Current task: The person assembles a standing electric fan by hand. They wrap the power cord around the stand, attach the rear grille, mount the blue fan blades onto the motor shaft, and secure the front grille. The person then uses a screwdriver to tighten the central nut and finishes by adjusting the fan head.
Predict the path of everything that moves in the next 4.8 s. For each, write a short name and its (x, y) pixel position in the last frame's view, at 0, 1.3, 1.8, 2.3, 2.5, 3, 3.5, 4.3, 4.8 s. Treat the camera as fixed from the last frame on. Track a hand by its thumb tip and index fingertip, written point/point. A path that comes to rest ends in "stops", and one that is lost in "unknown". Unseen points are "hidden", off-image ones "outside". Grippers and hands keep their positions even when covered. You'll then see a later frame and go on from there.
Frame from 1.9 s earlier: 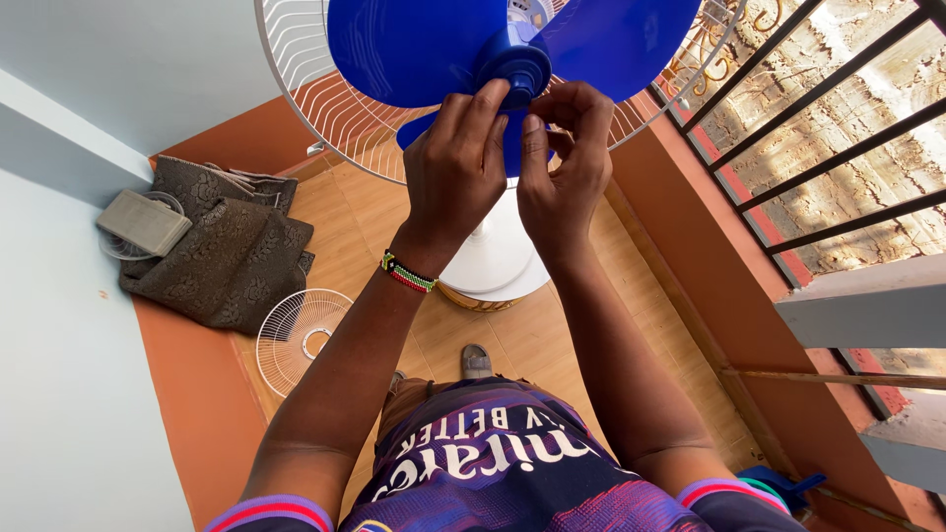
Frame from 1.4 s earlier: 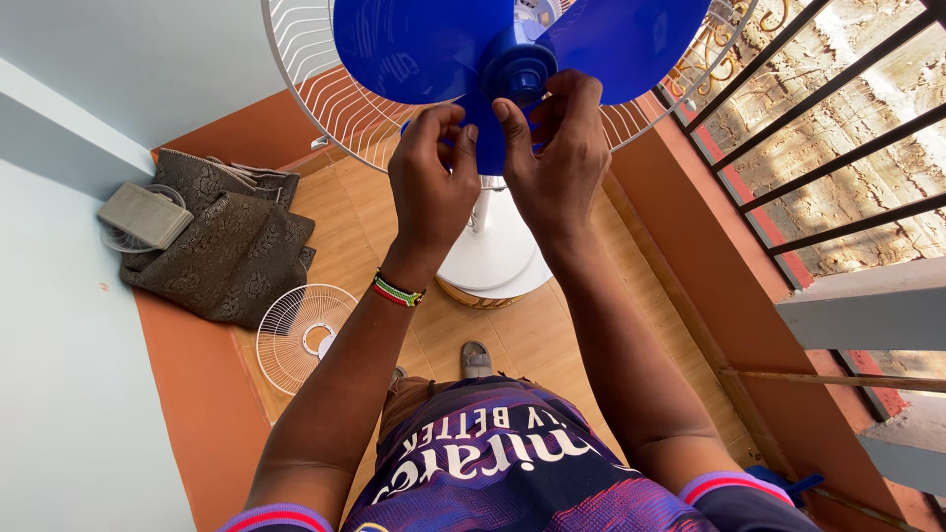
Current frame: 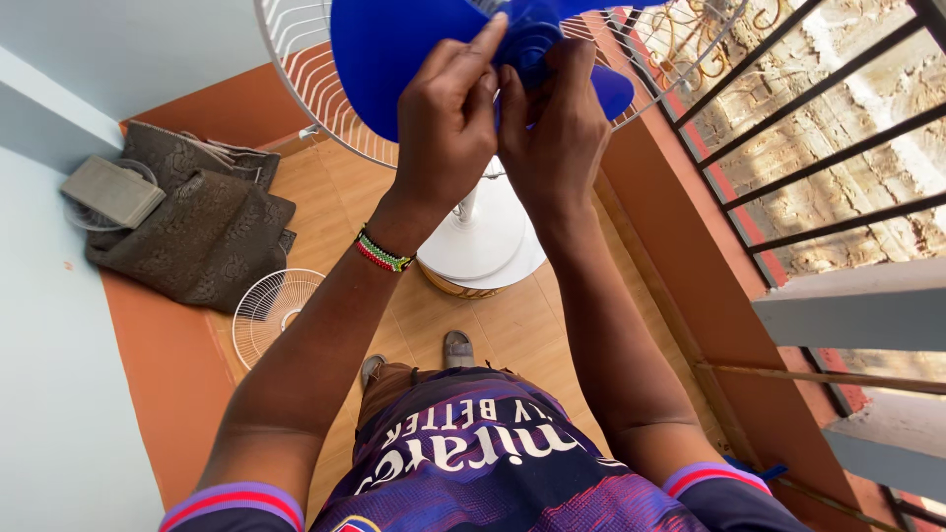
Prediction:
blue fan blades: (495, 37) (486, 36) (535, 29) (514, 39) (508, 42) (520, 27) (515, 22) (474, 50) (474, 50)
blue blade cap nut: (534, 53) (518, 56) (521, 53) (525, 53) (532, 50) (538, 44) (527, 46) (519, 83) hidden
left hand: (487, 71)/(506, 12) (476, 49)/outside (485, 51)/outside (473, 70)/(457, 12) (478, 41)/(491, 5) (503, 37)/(533, 20) (502, 45)/(531, 15) (327, 307)/(329, 297) (280, 368)/(277, 357)
right hand: (506, 67)/(546, 50) (493, 83)/(539, 53) (490, 67)/(526, 61) (500, 62)/(539, 59) (510, 68)/(546, 42) (516, 87)/(539, 41) (510, 95)/(522, 64) (338, 307)/(335, 292) (324, 352)/(329, 342)

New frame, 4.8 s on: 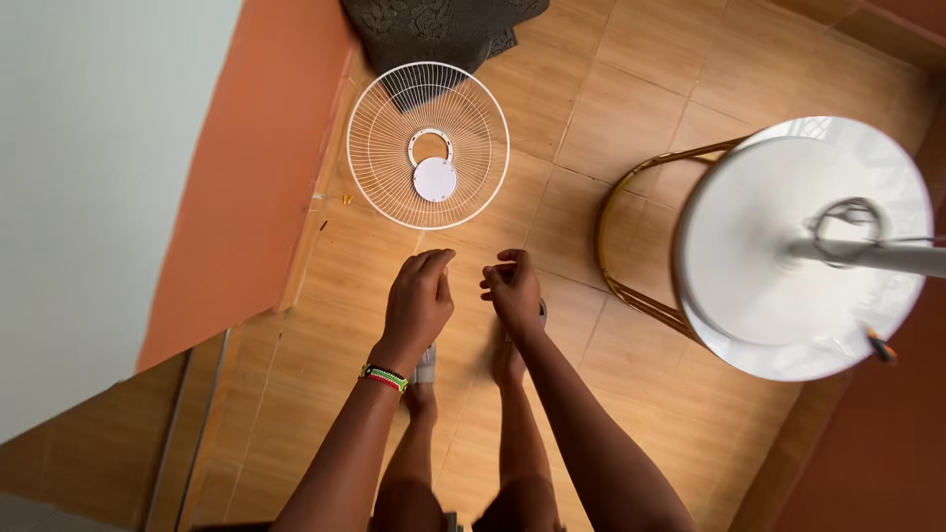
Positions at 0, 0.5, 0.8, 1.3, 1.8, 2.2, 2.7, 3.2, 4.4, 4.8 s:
white wire front grille: (429, 145) (446, 147) (464, 147) (527, 107) (555, 302) (541, 369) outside outside outside outside
round white logo cap: (435, 179) (451, 177) (467, 174) (528, 179) (539, 276) hidden outside outside outside outside
left hand: (444, 264)/(452, 247) (434, 243)/(444, 209) (435, 259)/(439, 206) (444, 289)/(458, 257) (420, 490)/(434, 475) outside/(462, 495) unknown
right hand: (488, 265)/(500, 255) (483, 217)/(484, 216) (503, 236)/(509, 230) (649, 318)/(725, 307) (548, 329)/(646, 234) unknown

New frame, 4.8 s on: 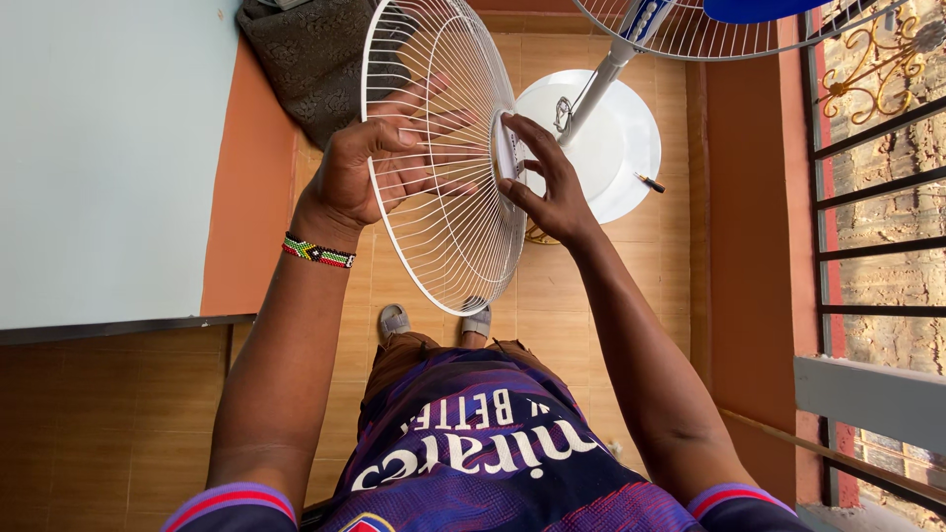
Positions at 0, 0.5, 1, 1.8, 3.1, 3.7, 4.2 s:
white wire front grille: (448, 152) (456, 150) (518, 129) (475, 151) (439, 160) (410, 166) (365, 166)
round white logo cap: (507, 151) (511, 147) (503, 136) (470, 127) (449, 142) (432, 153) hidden
left hand: (405, 133)/(445, 80) (432, 155)/(469, 92) (561, 270)/(573, 169) (500, 162)/(450, 85) (479, 157)/(425, 96) (439, 180)/(436, 134) (378, 162)/(385, 116)
right hand: (501, 186)/(510, 116) (501, 173)/(517, 118) (573, 172)/(546, 153) (495, 145)/(485, 104) (467, 154)/(452, 141) (446, 155)/(444, 122) (378, 201)/(388, 138)

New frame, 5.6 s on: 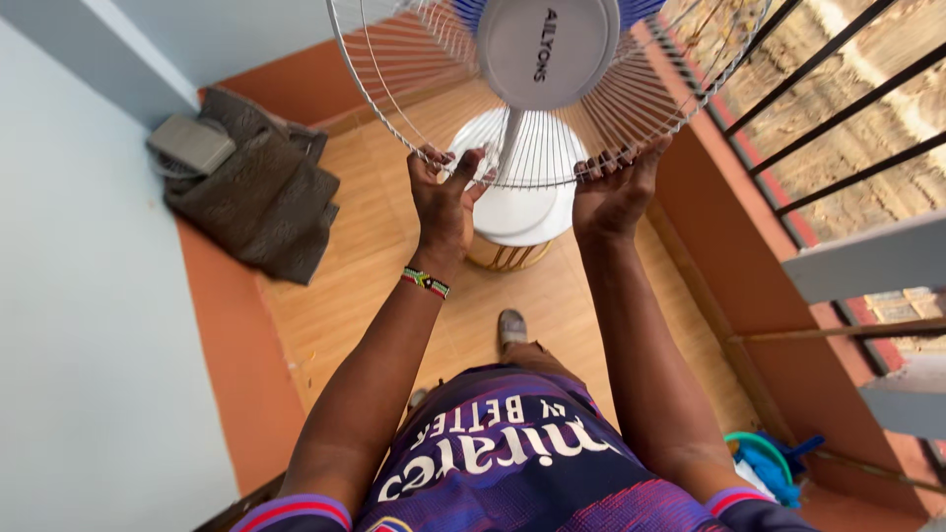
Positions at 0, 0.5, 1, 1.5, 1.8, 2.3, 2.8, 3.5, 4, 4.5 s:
white wire front grille: (547, 62) (564, 9) (542, 20) (537, 20) (536, 20) (543, 23) (565, 23) (570, 38) (552, 48) (561, 52)
round white logo cap: (547, 44) (564, 9) (541, 16) (532, 11) (530, 14) (542, 26) (550, 31) (647, 31) (640, 46) (653, 59)
left hand: (474, 159)/(441, 158) (495, 119)/(460, 110) (483, 108)/(430, 97) (480, 100)/(437, 84) (479, 97)/(421, 90) (479, 107)/(433, 108) (353, 96)/(384, 95) (387, 43)/(408, 67) (401, 50)/(406, 72) (399, 48)/(423, 82)
right hand: (672, 142)/(636, 125) (696, 86)/(649, 58) (657, 78)/(628, 77) (653, 66)/(623, 63) (648, 66)/(628, 61) (633, 69)/(655, 68) (465, 79)/(488, 21) (461, 79)/(578, 21) (462, 89)/(578, 29) (479, 88)/(599, 38)

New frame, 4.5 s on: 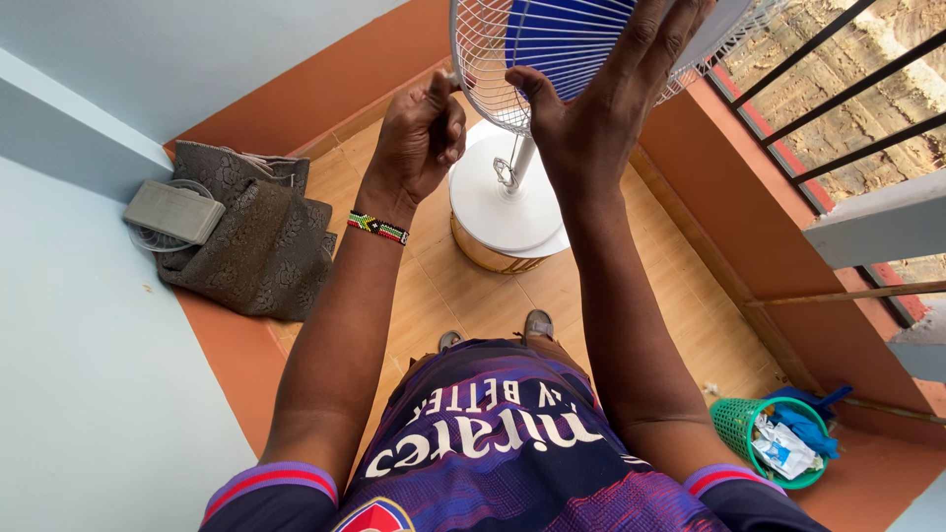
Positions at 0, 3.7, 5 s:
white wire front grille: (606, 41) outside outside
round white logo cap: (712, 30) outside (551, 14)
left hand: (433, 70)/(459, 100) outside outside
right hand: (519, 95)/(653, 18) outside outside

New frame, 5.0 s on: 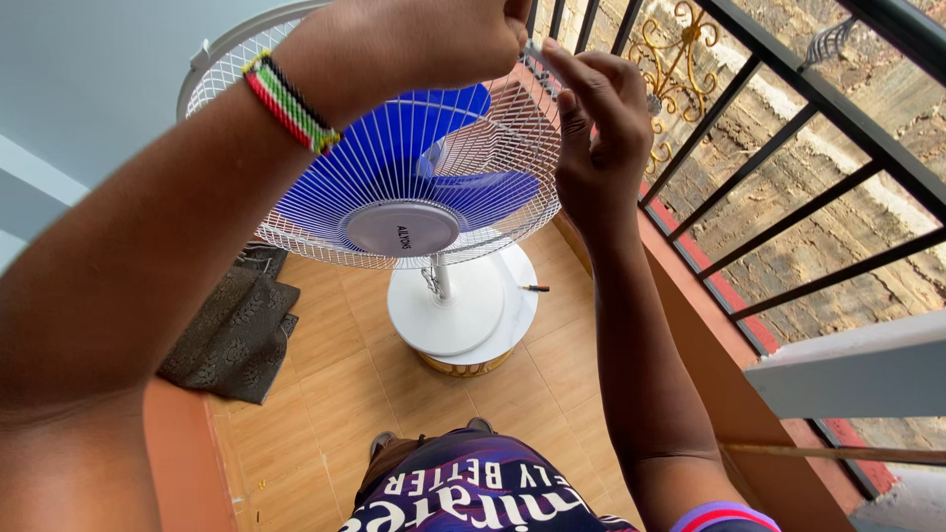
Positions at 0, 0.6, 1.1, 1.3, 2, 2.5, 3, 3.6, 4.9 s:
white wire front grille: (392, 170) (390, 177) (384, 186) (378, 188) (364, 184) (374, 189) (402, 202) (451, 201) (395, 246)
round white logo cap: (401, 231) (404, 217) (382, 206) (375, 207) (358, 200) (376, 201) (380, 209) (448, 202) hidden
left hand: (515, 19)/(501, 36) (522, 258)/(525, 251) (492, 251)/(495, 230) (496, 254)/(496, 228) (495, 254)/(495, 227) (489, 263)/(491, 252) (357, 262)/(350, 233) (398, 260)/(384, 241) (530, 328)/(528, 316)
right hand: (564, 89)/(548, 57) (593, 184)/(575, 178) (586, 205)/(551, 189) (574, 209)/(547, 194) (552, 211)/(537, 180) (561, 202)/(559, 186) (509, 263)/(492, 234) (532, 240)/(530, 218) (552, 316)/(554, 312)

